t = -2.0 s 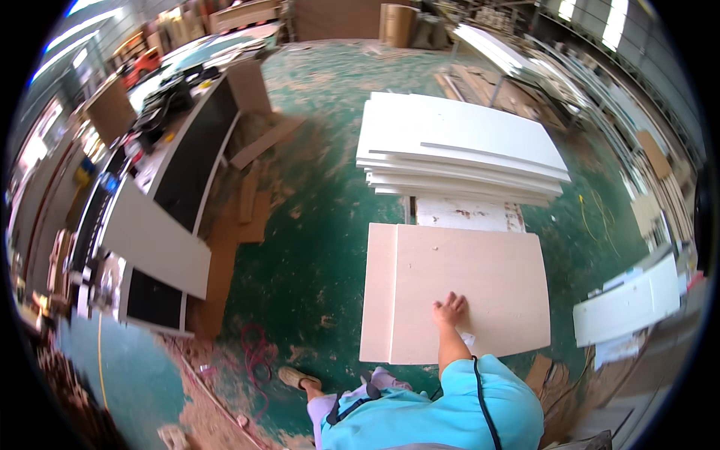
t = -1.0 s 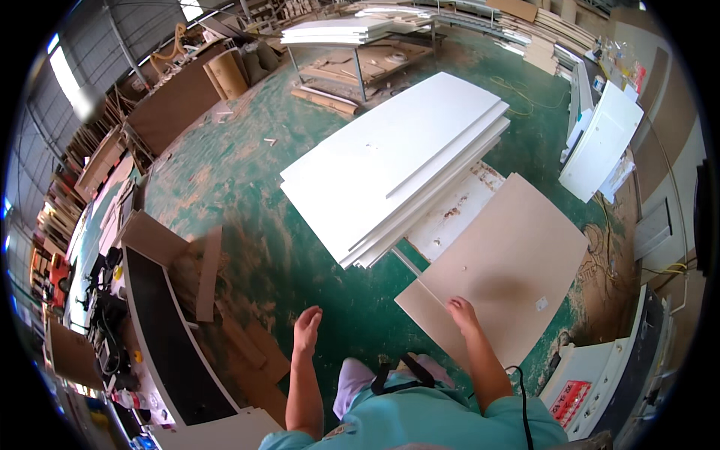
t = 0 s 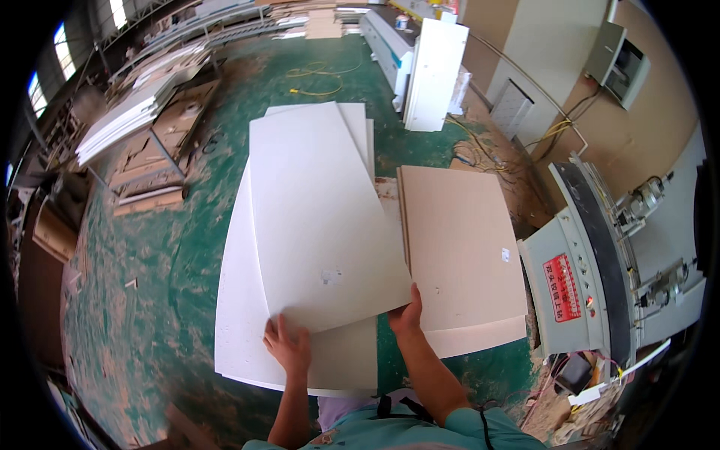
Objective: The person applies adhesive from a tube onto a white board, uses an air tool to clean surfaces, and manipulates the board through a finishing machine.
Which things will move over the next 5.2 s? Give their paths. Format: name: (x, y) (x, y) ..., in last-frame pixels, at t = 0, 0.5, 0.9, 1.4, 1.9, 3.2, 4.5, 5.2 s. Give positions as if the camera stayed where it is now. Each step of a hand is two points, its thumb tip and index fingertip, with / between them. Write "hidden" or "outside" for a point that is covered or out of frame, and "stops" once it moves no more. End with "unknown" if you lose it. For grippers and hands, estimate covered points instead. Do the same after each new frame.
white board with a small label: (321, 214) (383, 274) (475, 341) (567, 336) (587, 315) (594, 298) (588, 296) (588, 296)
yellow air blow gun with pink hose: (620, 371) (620, 371) (620, 371) (620, 371) (620, 371) (608, 380) (605, 228) (594, 251)
left hand: (300, 329)/(280, 314) (374, 383)/(367, 373) (415, 343)/(426, 323) (540, 300)/(544, 292) (575, 271)/(576, 272) (595, 304)/(600, 299) (598, 237)/(597, 239) (583, 259)/(577, 255)
right hand: (413, 282)/(399, 273) (448, 341)/(449, 327) (545, 407)/(543, 390) (580, 415)/(578, 405) (584, 390)/(588, 381) (601, 386)/(593, 389) (630, 214)/(631, 214) (673, 291)/(676, 288)

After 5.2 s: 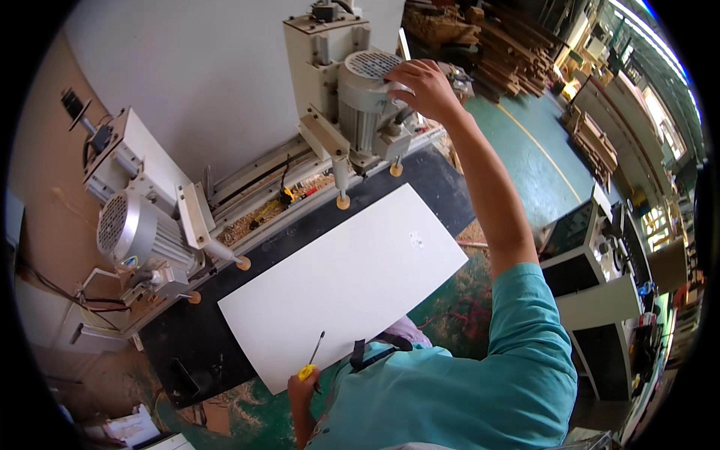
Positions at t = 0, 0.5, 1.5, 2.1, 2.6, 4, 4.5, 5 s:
yellow air blow gun with pink hose: (306, 371) (311, 351) (243, 424) (258, 440) (293, 429) (335, 391) (330, 371) (293, 415)
small metal scraper blade: (389, 80) (388, 205) (221, 307) (245, 328) (330, 241) (425, 227) (419, 276) (339, 333)
left hand: (317, 369)/(315, 380) (319, 354)/(316, 367) (259, 422)/(262, 427) (273, 435)/(278, 439) (303, 424)/(306, 427) (342, 394)/(339, 402) (336, 374)/(330, 385) (301, 414)/(297, 421)
right hand: (394, 90)/(391, 74) (394, 211)/(392, 209) (222, 313)/(223, 312) (250, 339)/(251, 339) (332, 254)/(332, 254) (433, 226)/(428, 228) (430, 282)/(425, 281) (361, 332)/(354, 329)

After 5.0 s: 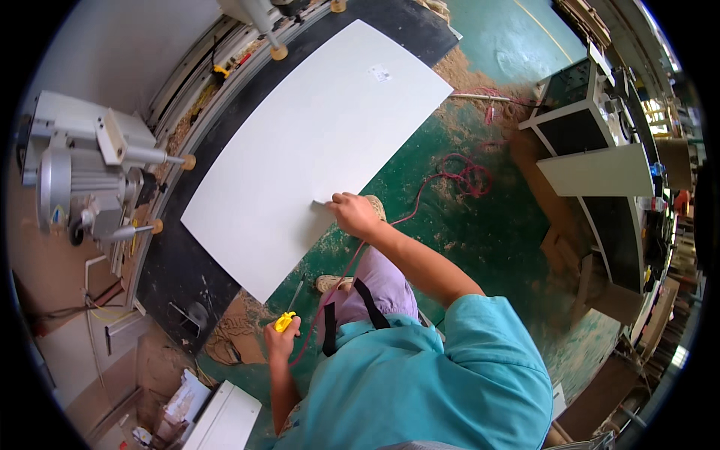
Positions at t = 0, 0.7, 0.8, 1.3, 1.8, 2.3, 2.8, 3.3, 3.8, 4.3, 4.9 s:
yellow air blow gun with pink hose: (285, 322) (268, 374) (269, 380) (262, 361) (291, 294) (319, 251) (319, 298) (311, 305) (303, 302) stops
small metal scraper blade: (321, 204) (333, 172) (337, 175) (266, 261) (451, 86) (379, 35) (255, 199) (376, 45) (276, 119) (274, 109) (280, 146)
left hand: (296, 317)/(295, 327) (275, 367)/(279, 373) (276, 373)/(280, 379) (269, 354)/(274, 359) (304, 285)/(305, 296) (333, 239)/(329, 250) (326, 281)/(335, 292) (319, 292)/(320, 298) (314, 291)/(311, 290) (319, 294)/(312, 291) (320, 288)/(316, 288)
right hand: (346, 198)/(338, 195) (332, 186)/(335, 185) (341, 188)/(343, 186) (281, 269)/(275, 261) (462, 90)/(461, 90) (382, 45)/(382, 45) (262, 190)/(263, 191) (380, 49)/(381, 47) (289, 109)/(284, 102) (282, 115)/(275, 109) (293, 141)/(281, 138)

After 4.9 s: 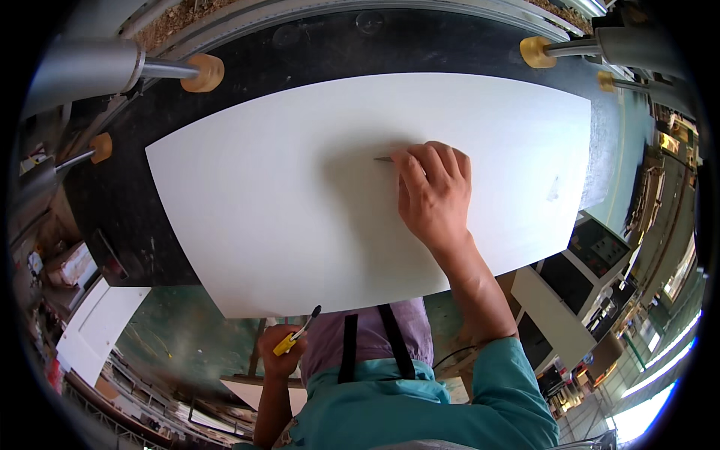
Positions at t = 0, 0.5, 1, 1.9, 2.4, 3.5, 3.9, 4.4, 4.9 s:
yellow air blow gun with pink hose: (286, 343) (288, 341) (290, 340) (290, 338) (274, 338) (290, 348) (364, 335) (399, 302) (254, 333)
small metal scraper blade: (385, 160) (384, 149) (386, 151) (386, 149) (500, 122) (381, 157) (549, 206) (658, 234) hidden
left hand: (307, 338)/(300, 331) (309, 337)/(301, 329) (312, 336)/(303, 327) (312, 335)/(303, 325) (289, 335)/(285, 334) (307, 342)/(307, 344) (386, 330)/(372, 331) (419, 308)/(395, 292) (255, 333)/(260, 328)
right hand: (407, 168)/(399, 153) (394, 150)/(399, 145) (395, 151)/(403, 152) (395, 150)/(402, 151) (493, 122)/(491, 121) (386, 164)/(389, 161) (550, 210)/(548, 207) (652, 240)/(655, 241) unknown

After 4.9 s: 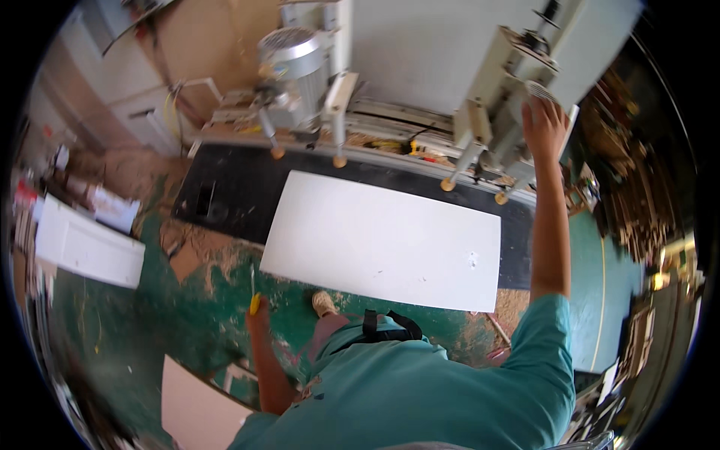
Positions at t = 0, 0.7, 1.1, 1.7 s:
white board with a small label: (385, 242) (380, 251) (386, 241) (422, 200)
yellow air blow gun with pink hose: (255, 303) (499, 369) (461, 390) (510, 351)
left hand: (259, 299)/(259, 305) (308, 256)/(297, 240) (391, 290)/(407, 278) (440, 201)/(419, 185)
right hand: (516, 106)/(521, 100) (502, 367)/(504, 365) (472, 386)/(473, 377) (526, 348)/(521, 341)

